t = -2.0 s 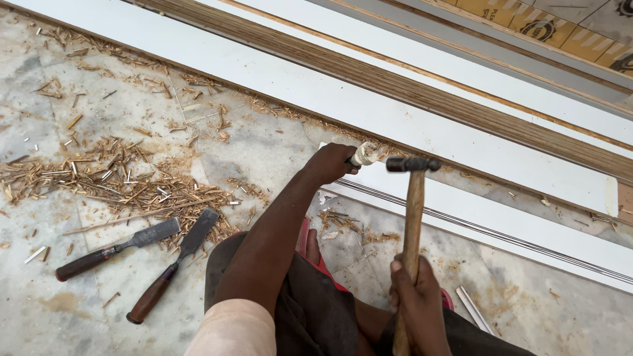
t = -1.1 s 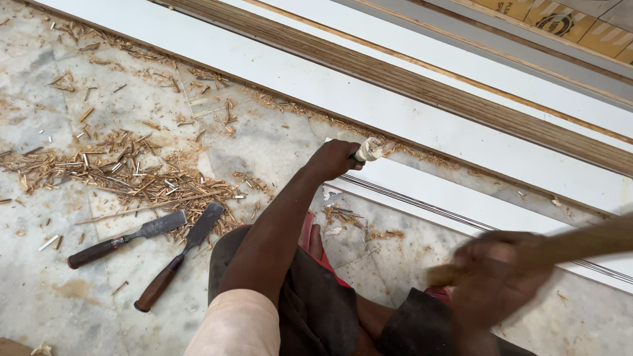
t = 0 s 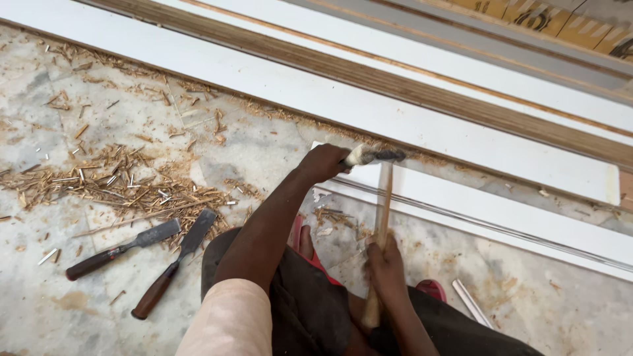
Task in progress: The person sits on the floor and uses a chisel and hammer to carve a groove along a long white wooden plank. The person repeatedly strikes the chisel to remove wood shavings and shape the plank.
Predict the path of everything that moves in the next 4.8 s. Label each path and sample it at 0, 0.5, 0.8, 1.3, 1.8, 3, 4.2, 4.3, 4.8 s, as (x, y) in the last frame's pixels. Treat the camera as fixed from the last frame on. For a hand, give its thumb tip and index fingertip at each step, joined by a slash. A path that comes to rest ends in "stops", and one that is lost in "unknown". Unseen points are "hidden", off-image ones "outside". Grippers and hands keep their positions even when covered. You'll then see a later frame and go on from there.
ball-peen hammer with wooden handle: (382, 220) (380, 230) (404, 238) (403, 235) (398, 236) (383, 223) (373, 208) (387, 213) (393, 224)
green-handled chisel with white taped end: (347, 161) (349, 166) (336, 150) (341, 150) (336, 147) (331, 147) (340, 156) (337, 154) (335, 145)
left hand: (350, 171)/(348, 162) (346, 176)/(347, 169) (335, 158)/(333, 151) (345, 163)/(343, 155) (342, 160)/(340, 153) (339, 158)/(338, 151) (340, 168)/(340, 159) (340, 166)/(339, 157) (340, 157)/(338, 150)
right hand: (384, 237)/(385, 234) (364, 243)/(364, 249) (389, 249)/(389, 258) (389, 249)/(387, 258) (385, 250)/(384, 261) (370, 243)/(370, 248) (358, 226)/(363, 232) (376, 231)/(375, 233) (381, 244)/(381, 246)

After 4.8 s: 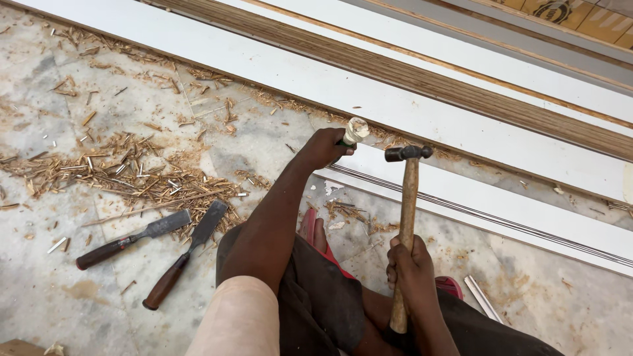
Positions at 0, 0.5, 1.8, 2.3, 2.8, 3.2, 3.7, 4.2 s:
ball-peen hammer with wooden handle: (407, 222) (406, 221) (403, 208) (410, 193) (417, 198) (417, 210) (406, 215) (401, 216)
green-handled chisel with white taped end: (347, 140) (347, 143) (350, 147) (352, 146) (360, 151) (353, 140) (347, 140) (343, 137)
left hand: (352, 153)/(350, 146) (351, 156)/(350, 148) (354, 158)/(354, 148) (354, 157)/(354, 148) (361, 162)/(360, 153) (357, 152)/(354, 145) (353, 152)/(350, 147) (349, 149)/(348, 143)
right hand: (394, 243)/(393, 245) (393, 240)/(393, 246) (389, 233)/(388, 238) (395, 219)/(397, 224) (398, 220)/(398, 223) (404, 230)/(403, 234) (393, 235)/(392, 239) (388, 235)/(388, 243)

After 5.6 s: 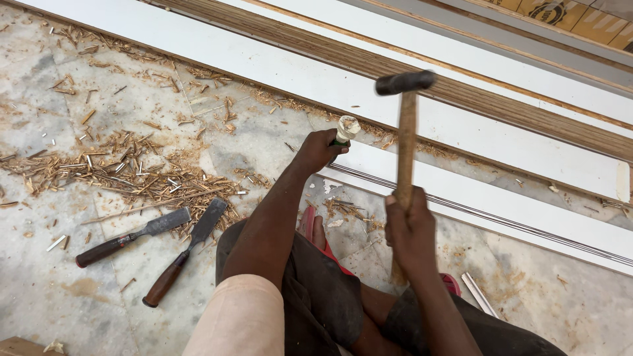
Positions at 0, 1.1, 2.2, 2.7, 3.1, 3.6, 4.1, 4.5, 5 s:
ball-peen hammer with wooden handle: (405, 170) (404, 182) (409, 176) (386, 199) (401, 205) (401, 232) (394, 225) (394, 225) (429, 210)
green-handled chisel with white taped end: (339, 139) (344, 144) (343, 146) (341, 148) (355, 155) (351, 132) (370, 152) stops
left hand: (346, 151)/(345, 145) (349, 154)/(346, 148) (348, 157)/(344, 151) (346, 159)/(345, 151) (352, 165)/(351, 157) (358, 143)/(354, 138) (375, 161)/(370, 154) stops
right hand: (389, 196)/(392, 203) (394, 207)/(396, 215) (393, 206)/(398, 211) (377, 219)/(379, 222) (391, 222)/(391, 228) (390, 236)/(391, 242) (384, 233)/(383, 240) (385, 232)/(384, 239) (414, 225)/(413, 234)

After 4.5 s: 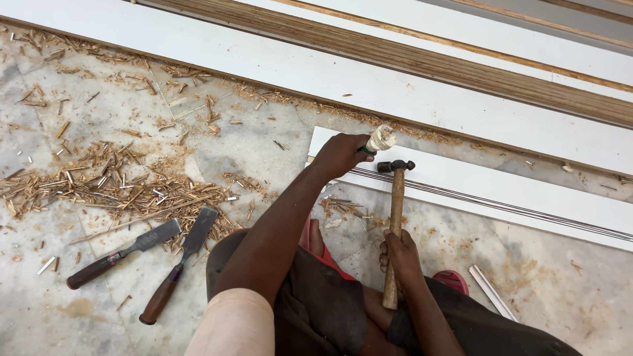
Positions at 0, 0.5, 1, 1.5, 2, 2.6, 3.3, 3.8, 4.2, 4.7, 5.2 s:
ball-peen hammer with wooden handle: (396, 222) (431, 211) (504, 189) (480, 197) (487, 214) (433, 235) (431, 234) (421, 220) (419, 237) (447, 232) (451, 242)
green-handled chisel with white taped end: (369, 148) (369, 150) (367, 149) (364, 148) (364, 152) (359, 144) (358, 150) (366, 152) (375, 159) (350, 165) (374, 179)
left hand: (373, 159)/(369, 149) (372, 160)/(370, 149) (369, 159)/(367, 151) (365, 160)/(363, 152) (365, 164)/(362, 155) (361, 156)/(358, 150) (361, 159)/(361, 151) (365, 163)/(364, 153) (373, 166)/(370, 160) (352, 170)/(354, 170) (377, 182)/(382, 182)
right hand: (386, 231)/(386, 237) (415, 228)/(415, 236) (475, 231)/(476, 231) (460, 233)/(459, 229) (461, 235)/(457, 237) (416, 250)/(413, 259) (415, 249)/(411, 257) (406, 242)/(405, 249) (404, 254)/(400, 261) (430, 249)/(425, 251) (438, 250)/(432, 258)

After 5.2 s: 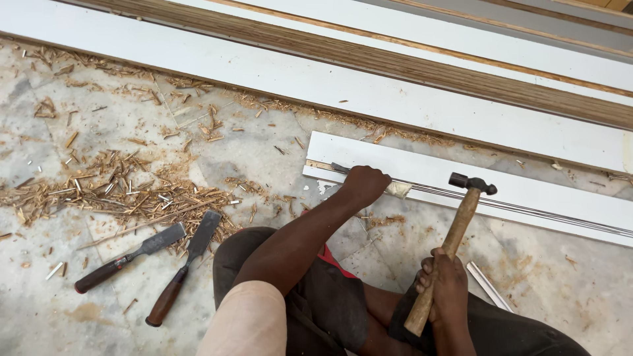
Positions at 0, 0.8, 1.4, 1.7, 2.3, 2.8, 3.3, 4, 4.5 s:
ball-peen hammer with wooden handle: (453, 241) (459, 236) (446, 236) (440, 236) (435, 237) (434, 236) (433, 194) (417, 200) (425, 213)
green-handled chisel with white taped end: (374, 181) (346, 145) (351, 141) (350, 140) (348, 140) (348, 141) (347, 150) (349, 146) (359, 142)
left hand: (377, 184)/(382, 184) (344, 149)/(350, 145) (357, 153)/(355, 147) (355, 152)/(353, 145) (355, 152)/(353, 145) (353, 154)/(350, 146) (352, 159)/(350, 152) (352, 158)/(347, 152) (363, 156)/(362, 149)
right hand: (440, 249)/(434, 257) (445, 247)/(437, 252) (431, 246)/(428, 253) (426, 248)/(423, 256) (422, 248)/(418, 254) (421, 248)/(417, 254) (410, 229)/(410, 233) (404, 223)/(404, 230) (411, 233)/(409, 240)

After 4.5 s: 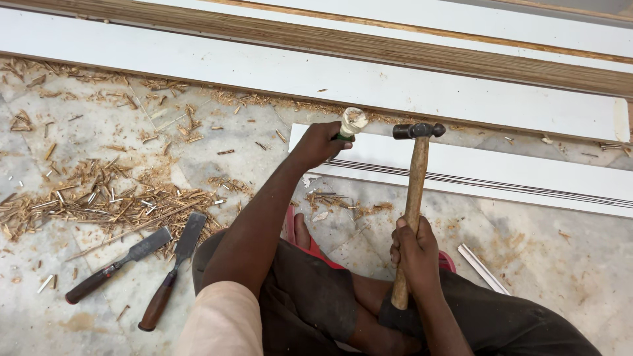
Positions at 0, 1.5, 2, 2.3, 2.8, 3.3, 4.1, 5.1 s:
ball-peen hammer with wooden handle: (413, 200) (414, 203) (413, 203) (421, 197) (595, 197) (559, 158) (443, 207) (417, 210)
green-handled chisel with white taped end: (344, 133) (362, 145) (363, 145) (363, 146) (363, 144) (363, 146) (341, 134) (344, 144)
left hand: (349, 146)/(348, 140) (367, 155)/(364, 144) (367, 155)/(364, 146) (366, 156)/(362, 148) (365, 155)/(359, 146) (364, 155)/(360, 148) (347, 146)/(346, 142) (349, 154)/(346, 146)
right hand: (400, 220)/(399, 228) (403, 223)/(401, 232) (400, 222)/(399, 231) (405, 225)/(404, 231) (487, 214)/(486, 210) (489, 215)/(488, 213) (428, 224)/(425, 230) (405, 227)/(402, 235)

